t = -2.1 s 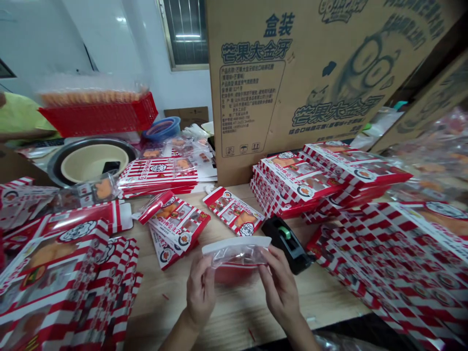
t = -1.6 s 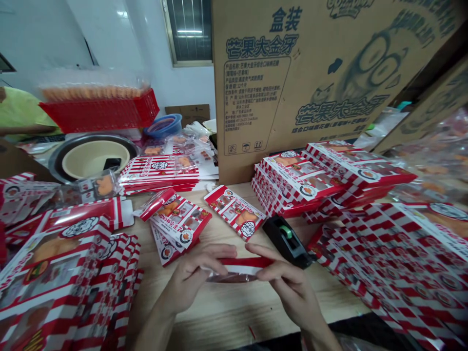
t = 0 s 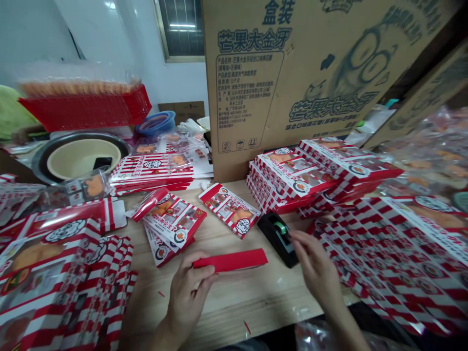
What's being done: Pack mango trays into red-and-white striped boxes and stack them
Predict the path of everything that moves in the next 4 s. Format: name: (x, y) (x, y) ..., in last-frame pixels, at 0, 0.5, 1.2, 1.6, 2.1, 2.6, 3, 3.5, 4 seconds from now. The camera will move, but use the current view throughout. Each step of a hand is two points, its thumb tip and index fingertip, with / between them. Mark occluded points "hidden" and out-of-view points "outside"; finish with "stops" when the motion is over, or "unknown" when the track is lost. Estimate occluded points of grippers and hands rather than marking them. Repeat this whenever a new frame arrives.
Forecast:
red-and-white striped mango box: (230, 262) (234, 263) (243, 261) (240, 257) (243, 251) (249, 256) (248, 256) (191, 213) (194, 227)
red-and-white striped mango box: (230, 209) (230, 209) (230, 209) (230, 209) (230, 209) (230, 209) (230, 209) (233, 209) (227, 264)
small pile of striped mango boxes: (170, 223) (170, 223) (170, 223) (170, 223) (170, 223) (170, 223) (170, 223) (170, 223) (146, 210)
left hand: (209, 271)/(212, 271) (220, 270)/(215, 271) (236, 277)/(247, 265) (237, 278)/(250, 275) (244, 285)/(252, 282) (239, 279)/(249, 256) (239, 275)/(248, 245) (187, 251)/(198, 231) (168, 227)/(169, 210)
right hand: (291, 247)/(285, 242) (306, 257)/(304, 264) (248, 261)/(267, 237) (290, 285)/(281, 246) (260, 283)/(253, 266) (261, 262)/(271, 243) (246, 256)/(264, 234) (232, 236)/(229, 222) (219, 252)/(215, 250)

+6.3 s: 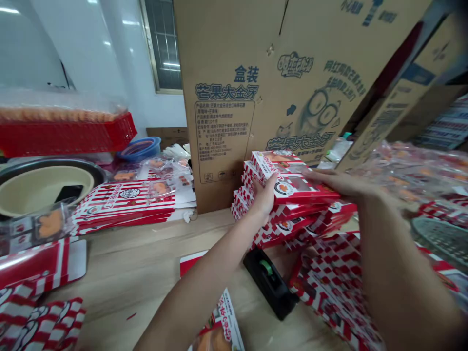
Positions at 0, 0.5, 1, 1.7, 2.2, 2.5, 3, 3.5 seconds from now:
red-and-white striped mango box: (294, 177) (303, 179) stops
red-and-white striped mango box: (211, 307) (211, 307) (208, 321) (208, 332) (211, 319) (211, 322) (206, 326) (208, 326)
right hand: (305, 166)/(304, 174) (331, 163)/(327, 164) (231, 312)/(225, 302) (240, 306)/(249, 279) (242, 312)/(240, 273) (235, 320)/(233, 332) (220, 324)/(217, 320) (233, 341)/(224, 327)

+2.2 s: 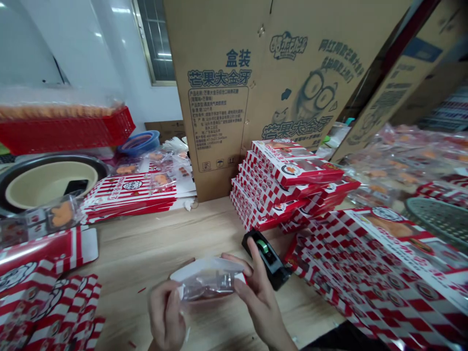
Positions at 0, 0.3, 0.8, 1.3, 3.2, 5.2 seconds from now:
red-and-white striped mango box: (210, 284) (209, 284) (205, 287) (207, 288) (214, 270) hidden
left hand: (174, 286)/(181, 278) (184, 287)/(191, 304) (191, 289)/(200, 277) (188, 298)/(201, 287) (201, 289)/(208, 282) unknown
right hand: (236, 276)/(235, 246) (229, 280)/(227, 289) (217, 283)/(214, 281) (228, 297)/(220, 285) (234, 275)/(257, 244) unknown

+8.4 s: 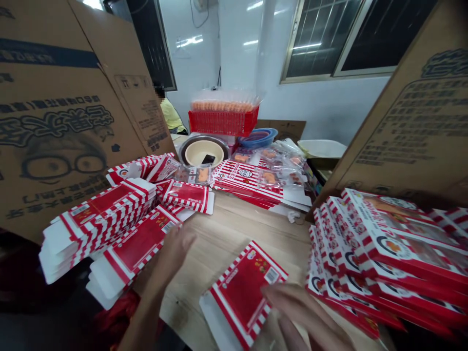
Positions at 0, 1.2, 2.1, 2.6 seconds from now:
red-and-white striped mango box: (244, 291) (265, 294) (271, 344) (266, 319)
clear-wrapped mango tray: (192, 175) (187, 166) (298, 280) hidden
left hand: (189, 235)/(187, 224) (200, 154)/(196, 151) (228, 220)/(246, 219) outside/(262, 299)
right hand: (273, 302)/(265, 281) (274, 311)/(269, 291) (361, 318)/(362, 301) unknown

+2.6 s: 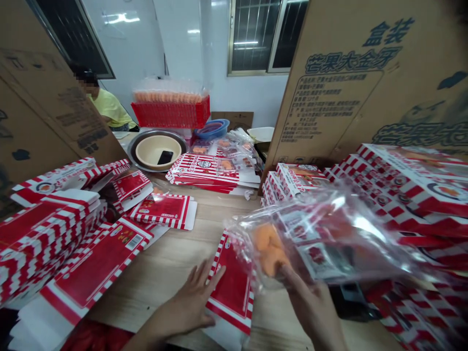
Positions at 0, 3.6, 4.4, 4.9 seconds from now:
red-and-white striped mango box: (231, 286) (230, 218) (240, 211) (240, 211)
red-and-white striped mango box: (162, 210) (166, 215) (199, 253) (208, 266)
left hand: (212, 330)/(227, 272) (175, 227)/(181, 217) (197, 191)/(195, 186) (229, 176)/(228, 170)

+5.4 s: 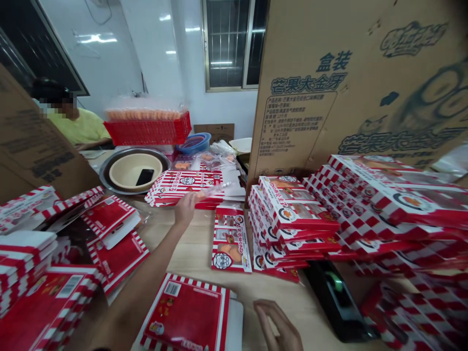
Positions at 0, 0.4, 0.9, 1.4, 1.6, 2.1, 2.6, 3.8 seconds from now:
red-and-white striped mango box: (189, 314) (189, 314) (189, 345) (210, 330) outside outside outside (221, 327)
clear-wrapped mango tray: (210, 192) (236, 258) (294, 256) (311, 238) (276, 236) (258, 247) (240, 254) (219, 331)
left hand: (197, 196)/(196, 195) (211, 312)/(216, 291) (219, 335)/(223, 300) (205, 346)/(213, 330) (202, 299)/(201, 296) (201, 294)/(197, 284) (211, 308)/(211, 314) (169, 260)/(178, 266)

